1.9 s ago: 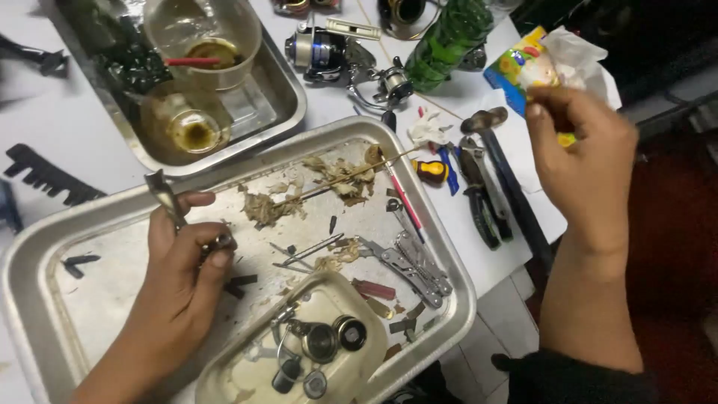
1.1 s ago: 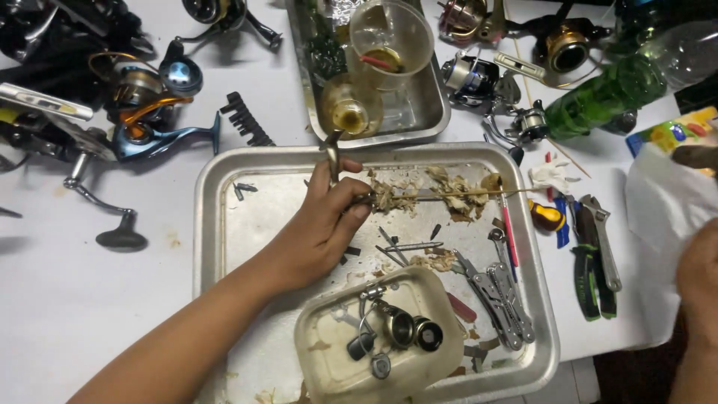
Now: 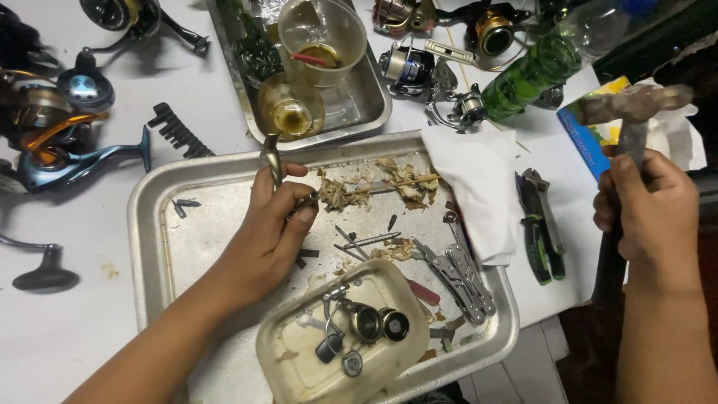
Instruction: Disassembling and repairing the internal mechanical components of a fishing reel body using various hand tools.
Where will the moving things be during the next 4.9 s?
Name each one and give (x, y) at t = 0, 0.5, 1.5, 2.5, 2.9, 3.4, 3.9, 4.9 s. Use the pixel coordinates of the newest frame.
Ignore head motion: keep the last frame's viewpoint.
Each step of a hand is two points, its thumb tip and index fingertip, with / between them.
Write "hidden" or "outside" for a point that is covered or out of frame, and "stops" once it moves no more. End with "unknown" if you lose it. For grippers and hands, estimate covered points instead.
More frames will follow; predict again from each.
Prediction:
fishing reel body: (287, 186) (283, 189) (299, 202) (302, 220) (308, 217) (312, 219) (308, 209) (312, 212)
rusty hammer: (628, 157) (491, 192) (373, 167) (355, 172) (348, 185) (339, 186) (330, 177) (322, 184)
long metal socket: (310, 198) (310, 198) (329, 209) (322, 217) (324, 216) stops
left hand: (309, 209)/(314, 214) (309, 209)/(316, 211) (322, 222)/(339, 208) (328, 236)/(340, 200) (319, 230)/(344, 208) (312, 225)/(341, 210) (316, 217)/(342, 205) (324, 227)/(345, 204)
right hand: (618, 154)/(611, 168) (490, 219)/(487, 183) (341, 218)/(343, 170) (336, 217)/(334, 177) (333, 223)/(328, 174) (338, 222)/(338, 170) (334, 218)/(331, 163) (340, 219)/(316, 154)

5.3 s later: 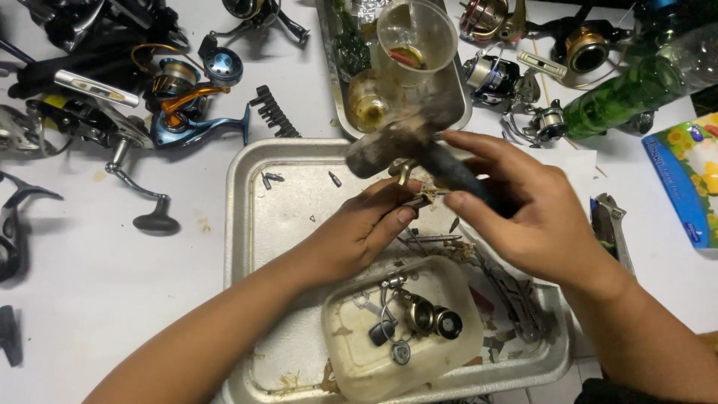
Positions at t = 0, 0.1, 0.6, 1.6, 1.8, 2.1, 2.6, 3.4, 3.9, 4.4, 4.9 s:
fishing reel body: (403, 191) (401, 186) (398, 182) (397, 185) (396, 177) (397, 181) (388, 193) (380, 177) (424, 201) (378, 197) (373, 193)
rusty hammer: (443, 166) (523, 148) (501, 187) (527, 183) (539, 179) (503, 190) outside (664, 210) (662, 231) stops
long metal socket: (416, 201) (414, 197) (414, 197) (413, 196) (413, 189) (406, 199) (395, 212) (383, 197) (461, 217) (435, 190) (405, 198)
left hand: (410, 211)/(429, 195) (406, 209)/(420, 198) (402, 207)/(415, 205) (407, 210)/(415, 210) (408, 204)/(412, 206) (415, 215)/(430, 202) (399, 221)/(396, 228) (391, 206)/(382, 212) (444, 226)/(450, 200) (402, 214)/(404, 193) (393, 212)/(397, 193)
right hand: (451, 207)/(446, 142) (520, 192)/(513, 142) (514, 227)/(507, 164) (528, 231)/(535, 170) (539, 217)/(536, 164) (508, 233)/(507, 175) outside (688, 217)/(699, 197) (462, 233)/(460, 198) (440, 196)/(437, 176) (411, 203)/(413, 184)

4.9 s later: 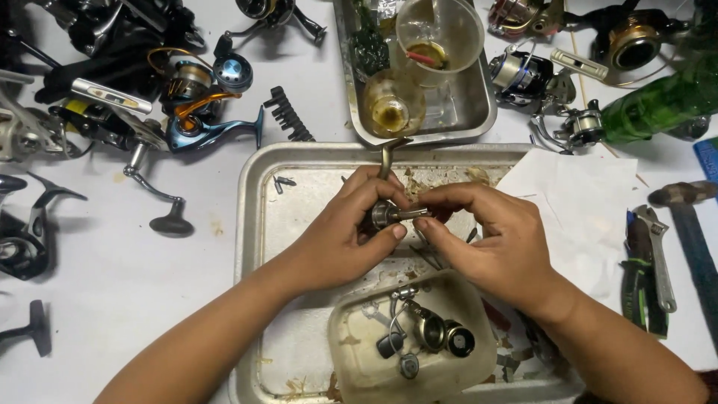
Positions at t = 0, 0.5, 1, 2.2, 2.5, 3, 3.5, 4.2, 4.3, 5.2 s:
fishing reel body: (383, 205) (370, 191) (366, 194) (344, 186) (330, 191) (363, 178) (368, 175) (363, 179) (364, 183) (364, 187)
white tissue sheet: (574, 200) (574, 200) (574, 200) outside (690, 211) (660, 208) (637, 201) stops
long metal socket: (415, 213) (488, 181) hidden hidden hidden hidden hidden hidden hidden hidden
short metal socket: hidden hidden hidden (539, 240) (539, 240) (539, 240) (539, 240) (539, 240) (538, 241) (570, 210)
left hand: (402, 227)/(408, 206) (386, 210)/(390, 199) (376, 207)/(377, 198) (354, 199)/(348, 189) (340, 203)/(335, 189) (360, 194)/(367, 178) (367, 183)/(367, 175) (356, 182)/(382, 178) (350, 178)/(383, 178) (373, 205)/(387, 187)
right hand: (421, 220)/(425, 199) (495, 190)/(507, 178) (578, 232)/(561, 204) outside outside outside (579, 235)/(581, 229) (547, 261)/(553, 265) (540, 257)/(552, 264) (572, 233)/(576, 211)

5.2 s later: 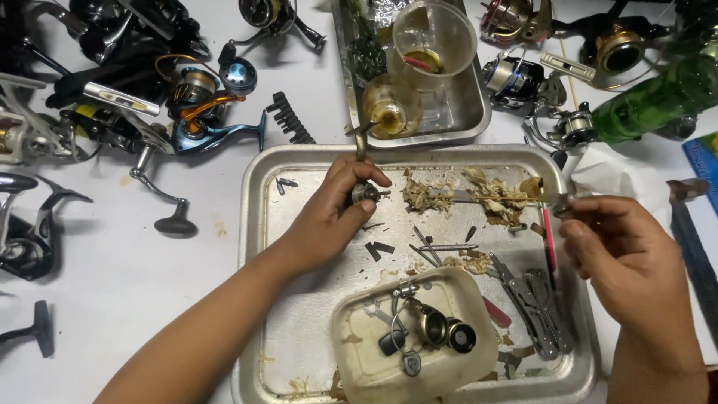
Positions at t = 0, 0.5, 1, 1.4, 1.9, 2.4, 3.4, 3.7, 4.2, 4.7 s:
fishing reel body: (363, 186) (375, 195) (376, 202) (378, 204) (359, 180) (356, 175) (330, 177) (319, 175) (330, 170) (326, 173)
white tissue sheet: (623, 182) (623, 182) (623, 182) (623, 182) (623, 182) (623, 182) (623, 182) (652, 195) outside outside
short metal socket: (563, 208) (415, 204) (410, 213) (404, 213) (575, 216) (545, 239) hidden hidden hidden hidden
left hand: (372, 203)/(386, 186) (388, 215)/(399, 195) (390, 222)/(401, 198) (395, 225)/(400, 197) (376, 192)/(372, 179) (367, 182)/(361, 168) (334, 174)/(331, 158) (326, 175)/(324, 149) (335, 173)/(333, 151) (327, 175)/(323, 170)
right hand: (566, 229)/(570, 208) (430, 223)/(420, 198) (414, 225)/(406, 205) (408, 228)/(403, 211) (585, 234)/(584, 205) (551, 262)/(555, 238) (692, 280)/(698, 270) (631, 239)/(662, 219) outside outside

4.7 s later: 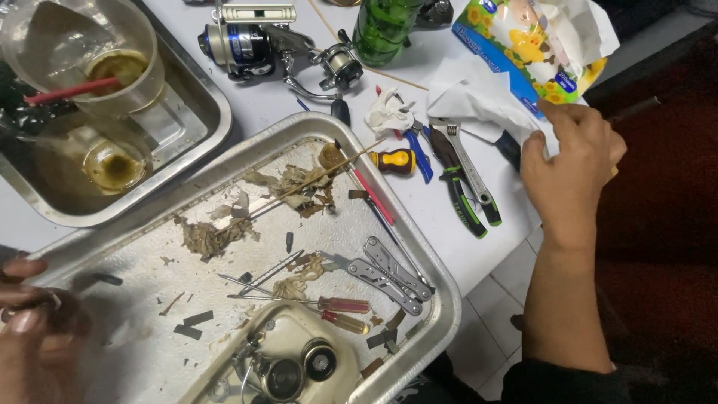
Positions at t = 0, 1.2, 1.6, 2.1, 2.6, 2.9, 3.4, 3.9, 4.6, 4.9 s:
fishing reel body: (39, 305) (32, 304) (54, 308) (30, 358) (55, 354) (55, 360) (86, 381) (117, 371) (145, 347) (153, 341)
white tissue sheet: (494, 103) (462, 118) stops
silver adjustable wrench: (464, 160) (489, 114) (297, 210) (165, 311) (171, 314) (175, 312) (181, 336) (187, 339) (191, 330) (189, 332)
left hand: (36, 310)/(39, 299) (31, 315)/(61, 290) (57, 312)/(78, 285) (85, 367)/(75, 317) (108, 372)/(91, 323) (101, 386)/(93, 326) outside/(137, 328) (180, 396)/(157, 327) (197, 369)/(191, 308) (197, 362)/(196, 302)
right hand: (540, 132)/(540, 100) (488, 142)/(497, 104) (313, 232)/(312, 238) (183, 313)/(181, 321) (187, 312)/(175, 318) (193, 310)/(178, 312) (198, 326)/(175, 330) (206, 337)/(191, 344) (208, 331)/(214, 339) (198, 331)/(201, 341)

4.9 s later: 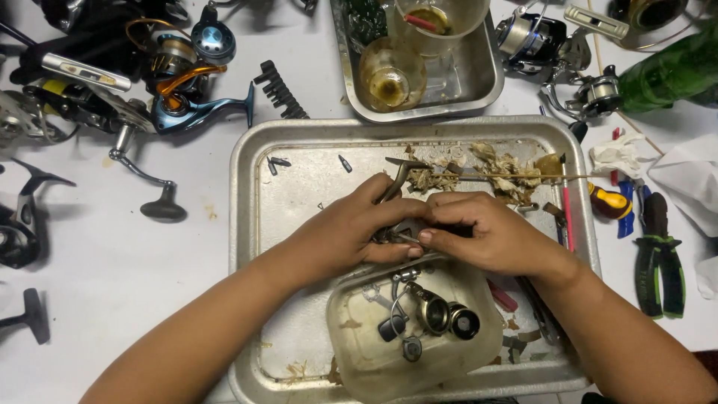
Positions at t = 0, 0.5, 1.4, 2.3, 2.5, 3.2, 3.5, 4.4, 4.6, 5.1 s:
fishing reel body: (388, 222) (391, 218) (373, 214) (386, 212) (388, 214) (380, 210) (378, 208) (391, 208) stops
rusty hammer: hidden hidden outside outside outside outside outside (630, 280) (542, 263) (530, 264)
white tissue sheet: (689, 191) (689, 191) (689, 191) (689, 191) (689, 191) (689, 191) outside outside stops
silver adjustable wrench: (413, 231) (410, 231) (420, 228) (427, 228) (432, 229) (428, 227) (427, 227) (434, 228) stops
green and black pliers: (657, 256) (657, 256) (657, 256) (666, 253) (671, 246) (661, 257) stops
left hand: (416, 255)/(428, 213) (417, 253)/(427, 213) (395, 247)/(401, 216) (411, 243)/(414, 215) (416, 246)/(416, 216) (405, 242)/(408, 212) (404, 242)/(407, 212) (419, 240)/(418, 213) stops
right hand: (421, 234)/(413, 243) (425, 232)/(404, 231) outside (640, 274)/(682, 257) (666, 270)/(692, 255) outside outside (588, 312)/(591, 291) (526, 291)/(516, 258) (522, 313)/(512, 259)

